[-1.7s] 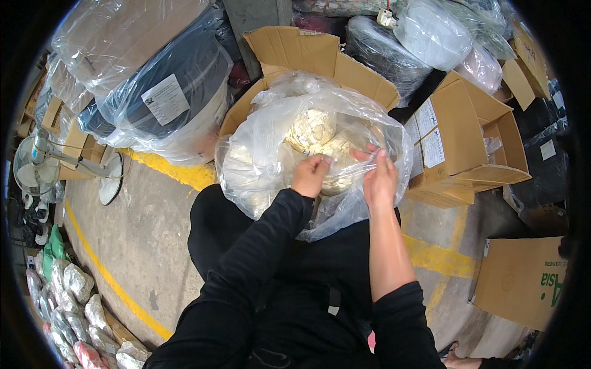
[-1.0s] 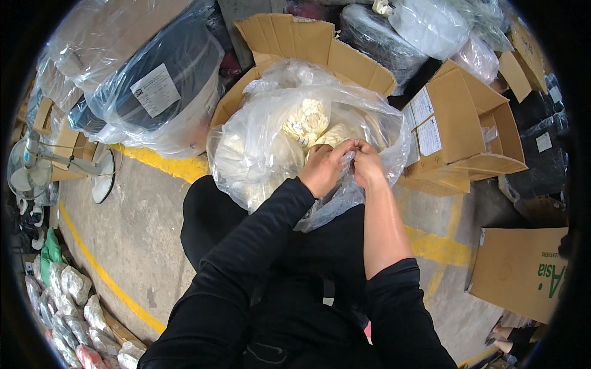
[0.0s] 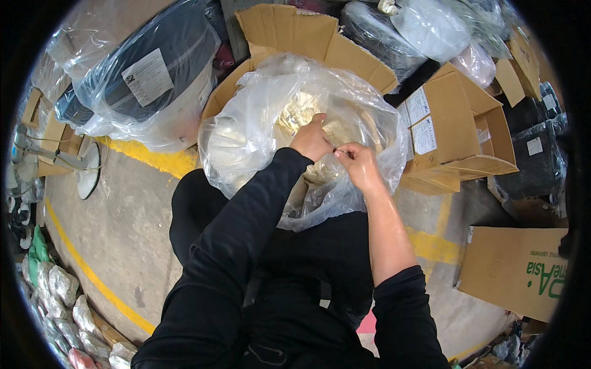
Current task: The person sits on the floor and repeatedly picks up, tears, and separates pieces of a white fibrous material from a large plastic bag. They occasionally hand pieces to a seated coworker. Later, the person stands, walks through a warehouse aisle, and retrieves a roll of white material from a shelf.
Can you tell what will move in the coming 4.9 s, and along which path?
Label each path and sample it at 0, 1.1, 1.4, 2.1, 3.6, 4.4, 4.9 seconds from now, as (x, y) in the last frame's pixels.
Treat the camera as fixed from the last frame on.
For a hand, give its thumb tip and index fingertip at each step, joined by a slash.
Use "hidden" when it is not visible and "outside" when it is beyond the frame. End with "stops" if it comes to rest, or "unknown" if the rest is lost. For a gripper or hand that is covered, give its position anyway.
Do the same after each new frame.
large clear plastic bag of cream-white material: (305, 150) (302, 147) (303, 149) (290, 147) (305, 149) stops
left hand: (329, 147)/(323, 117) (331, 140)/(329, 136) (317, 124)/(310, 121) (287, 81)/(280, 80) (284, 101)/(292, 101) (305, 130)/(311, 123) (313, 119)/(316, 111)
right hand: (336, 154)/(339, 151) (346, 181)/(350, 182) (337, 170)/(344, 159) (313, 112)/(323, 105) (332, 103)/(330, 103) (324, 102)/(326, 95) (324, 108)/(323, 100)

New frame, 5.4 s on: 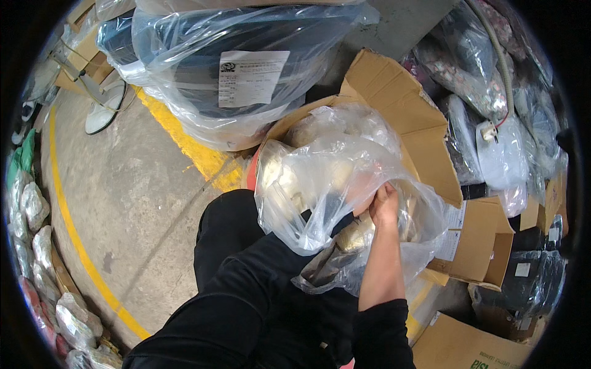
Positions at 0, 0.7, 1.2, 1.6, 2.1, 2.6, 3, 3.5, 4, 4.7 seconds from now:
large clear plastic bag of cream-white material: (349, 214) (352, 213) (350, 213) (352, 212) (350, 218) (363, 218) stops
left hand: (363, 204)/(368, 196) (364, 168)/(367, 159) (367, 176)/(368, 165) (370, 199)/(371, 185) (343, 242)/(351, 203) (332, 273)/(345, 247) (331, 271)/(351, 244) (333, 269)/(349, 246) stops
right hand: (378, 177)/(371, 175) (369, 181)/(371, 175) (375, 177)/(378, 173) (375, 205)/(376, 204) (358, 151)/(356, 141) (320, 151)/(320, 135) (315, 142)/(318, 133) (319, 147)/(322, 141) (323, 149)/(322, 142) (321, 151)/(323, 150)

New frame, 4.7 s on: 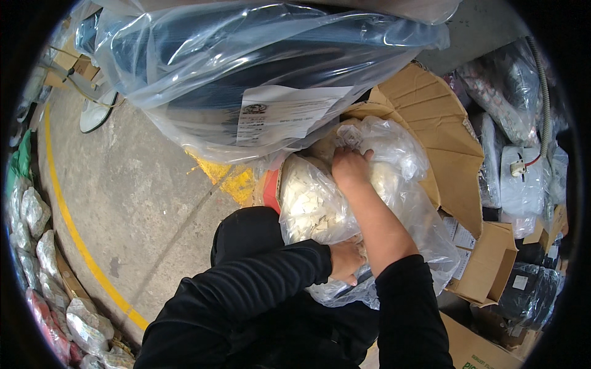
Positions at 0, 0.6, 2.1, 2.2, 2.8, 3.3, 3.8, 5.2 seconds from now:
large clear plastic bag of cream-white material: (380, 231) (393, 246) (420, 300) (422, 297) (412, 278) (403, 271) (408, 255) (411, 261)
left hand: (351, 284)/(366, 261) (343, 274)/(364, 253) (409, 202)/(416, 218) (415, 199)/(417, 212) (414, 251)/(411, 235) (422, 216)/(410, 217) (400, 137)/(387, 122) (231, 345)/(220, 318)
right hand: (341, 158)/(342, 156) (367, 179)/(369, 163) (473, 237)/(468, 227) (470, 234)/(462, 224) (447, 218)/(440, 204) (425, 239)/(432, 234) (404, 262)/(411, 262) outside

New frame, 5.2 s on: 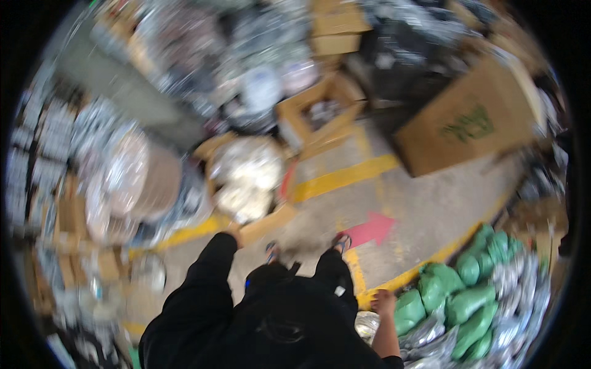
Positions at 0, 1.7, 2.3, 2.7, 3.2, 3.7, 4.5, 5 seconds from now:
left hand: (245, 248)/(237, 245) (490, 171)/(484, 164) (523, 142)/(520, 141) (517, 134)/(513, 132) (528, 123)/(527, 122) (530, 123)/(529, 121) (549, 152)/(548, 152) (545, 171)/(544, 170)
right hand: (379, 293)/(377, 292) (511, 229)/(511, 230) (521, 201)/(519, 201) (538, 162)/(536, 164) (532, 163)/(532, 165) (547, 150)/(546, 151) (541, 164)/(541, 163) (554, 192)/(554, 193)

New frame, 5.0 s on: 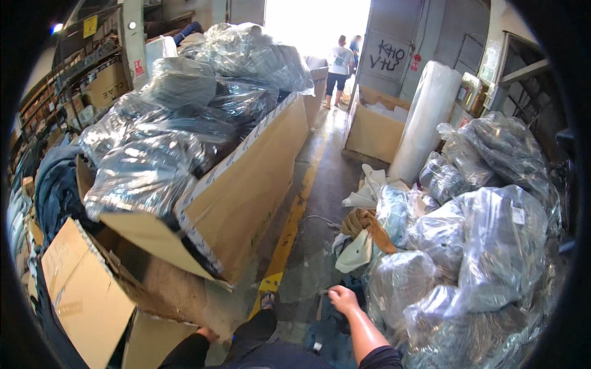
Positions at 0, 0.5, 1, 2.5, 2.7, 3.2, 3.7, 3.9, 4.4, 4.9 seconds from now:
left hand: (220, 336)/(214, 336) (310, 187)/(306, 189) (326, 144)/(322, 147) (297, 172)/(294, 180) (301, 237)/(303, 245) (335, 305)/(340, 305) unknown
right hand: (332, 295)/(332, 295) (352, 273)/(356, 277) (361, 127)/(361, 129) (296, 176)/(294, 179) (262, 196)/(262, 199) (157, 312)/(158, 311) (143, 358)/(144, 355) unknown

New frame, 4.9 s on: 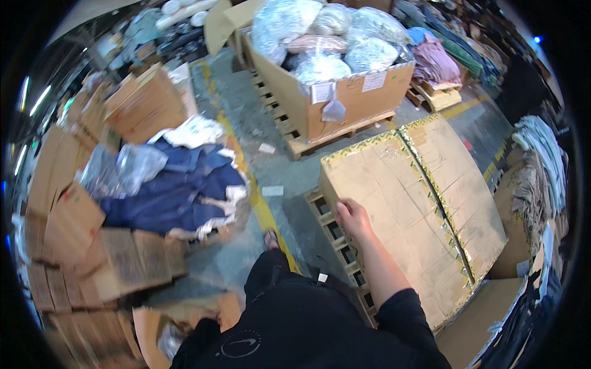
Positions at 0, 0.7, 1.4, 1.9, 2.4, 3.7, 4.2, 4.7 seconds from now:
left hand: (222, 312)/(219, 312) (304, 96)/(306, 96) (403, 74)/(403, 76) (453, 80)/(452, 81) (445, 83)/(442, 84) (503, 69)/(502, 69) (484, 73)/(482, 73) (497, 64)/(496, 64)
right hand: (341, 207)/(339, 206) (363, 207)/(361, 213) (431, 94)/(433, 97) (460, 146)/(460, 150) (497, 103)/(497, 105) (510, 108)/(511, 110) (506, 76)/(505, 77) (510, 95)/(510, 97)

